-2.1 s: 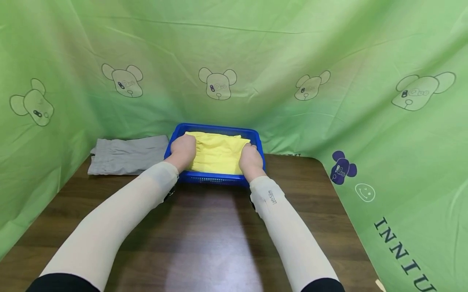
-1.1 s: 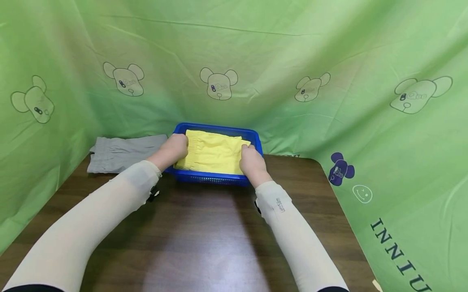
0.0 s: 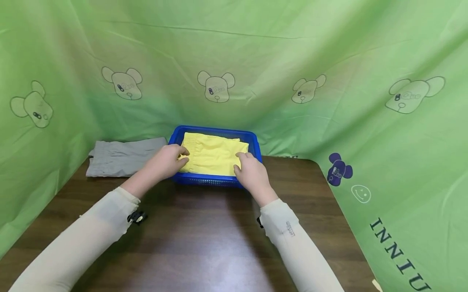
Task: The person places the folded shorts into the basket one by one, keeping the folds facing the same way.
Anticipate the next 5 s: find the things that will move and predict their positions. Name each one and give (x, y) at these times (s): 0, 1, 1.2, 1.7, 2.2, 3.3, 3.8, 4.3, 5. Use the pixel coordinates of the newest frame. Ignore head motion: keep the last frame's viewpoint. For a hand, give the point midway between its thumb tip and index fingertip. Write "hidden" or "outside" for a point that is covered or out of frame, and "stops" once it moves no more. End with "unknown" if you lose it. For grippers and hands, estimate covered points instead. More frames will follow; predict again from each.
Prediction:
left hand: (192, 157) (185, 178) (184, 182) (183, 193) (174, 194) (143, 171) (130, 156) (123, 152) (118, 160)
right hand: (241, 161) (239, 171) (237, 173) (222, 183) (207, 189) (180, 199) (172, 199) (169, 199) (164, 200)

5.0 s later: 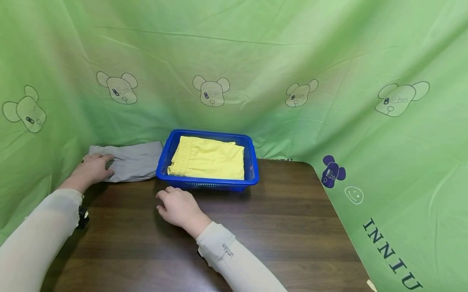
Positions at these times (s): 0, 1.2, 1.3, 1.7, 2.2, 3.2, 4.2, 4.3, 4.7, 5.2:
folded gray shorts: (122, 162) (122, 170) (121, 171) (123, 174) (123, 182) (127, 194) (136, 201) (137, 202) (144, 203) (151, 206)
left hand: (113, 164) (110, 174) (109, 175) (109, 179) (110, 187) (110, 195) (117, 202) (119, 203) (126, 207) (133, 210)
right hand: (160, 203) (156, 204) (156, 204) (155, 204) (145, 202) (137, 216) (146, 223) (148, 224) (157, 225) (167, 226)

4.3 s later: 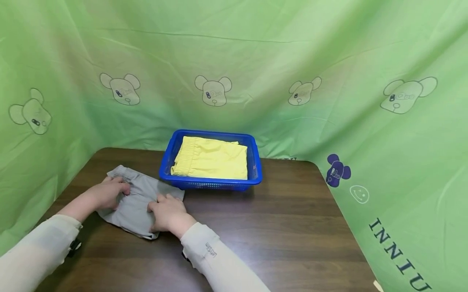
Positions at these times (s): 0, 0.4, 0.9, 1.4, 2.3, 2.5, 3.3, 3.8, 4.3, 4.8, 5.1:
folded gray shorts: (140, 202) (146, 203) (153, 206) (158, 208) (169, 211) (173, 212) (183, 214) (192, 215) (198, 216) (204, 217) (205, 216)
left hand: (123, 203) (130, 207) (136, 210) (142, 214) (155, 219) (158, 220) (169, 222) (178, 223) (184, 224) (190, 224) (191, 225)
right hand: (151, 224) (160, 225) (170, 226) (178, 227) (193, 228) (196, 229) (209, 229) (218, 230) (225, 231) (231, 231) (232, 232)

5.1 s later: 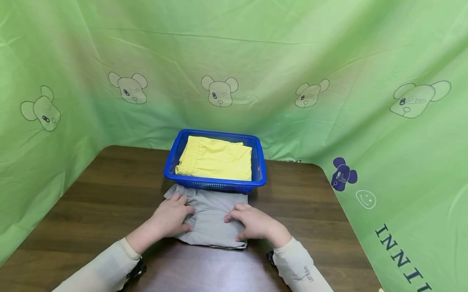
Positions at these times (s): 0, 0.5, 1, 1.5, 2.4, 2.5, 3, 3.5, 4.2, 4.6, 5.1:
left hand: (195, 225) (199, 225) (199, 223) (199, 223) (193, 208) (191, 205) (180, 195) (179, 201) (181, 210) (182, 210) (186, 208)
right hand: (235, 233) (240, 233) (242, 232) (240, 231) (242, 216) (243, 215) (249, 211) (254, 214) (252, 218) stops

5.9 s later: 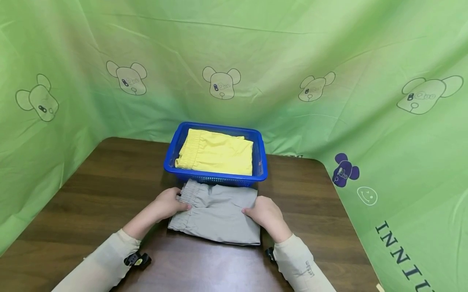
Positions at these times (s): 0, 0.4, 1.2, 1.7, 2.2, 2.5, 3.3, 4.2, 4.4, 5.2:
left hand: (189, 201) (188, 201) (188, 201) (188, 199) (186, 199) (186, 198) (188, 197) (188, 200) (187, 198) (182, 188)
right hand: (254, 215) (254, 216) (255, 212) (253, 209) (250, 210) (249, 210) (246, 208) (246, 209) (247, 208) (252, 198)

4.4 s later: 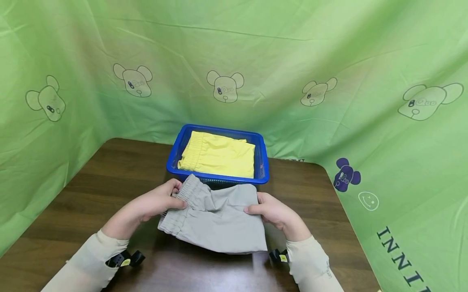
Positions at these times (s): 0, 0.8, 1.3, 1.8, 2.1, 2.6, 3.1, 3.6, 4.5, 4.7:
folded gray shorts: (216, 217) (217, 206) (218, 202) (221, 198) (221, 194) (221, 181) (219, 170) (221, 160) (219, 149) (221, 148)
left hand: (189, 199) (185, 189) (185, 185) (188, 183) (187, 180) (187, 168) (188, 158) (191, 149) (190, 138) (191, 137)
right hand: (248, 210) (253, 200) (257, 197) (260, 193) (260, 188) (261, 177) (259, 166) (259, 156) (255, 144) (255, 144)

